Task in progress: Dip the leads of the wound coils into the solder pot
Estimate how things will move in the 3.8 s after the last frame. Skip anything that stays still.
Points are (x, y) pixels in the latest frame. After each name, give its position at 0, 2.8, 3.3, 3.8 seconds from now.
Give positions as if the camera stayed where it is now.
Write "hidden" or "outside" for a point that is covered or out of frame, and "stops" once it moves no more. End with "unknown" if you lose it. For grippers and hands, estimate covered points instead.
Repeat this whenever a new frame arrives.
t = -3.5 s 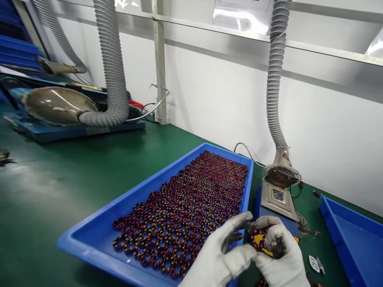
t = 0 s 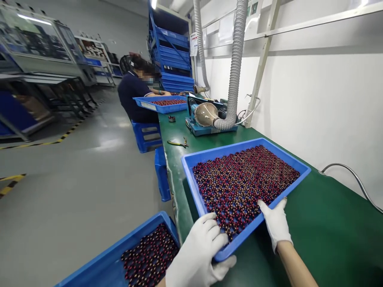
blue tray filled with coils: (242, 187) (234, 154) stops
empty blue tray: hidden hidden (279, 241) (293, 238)

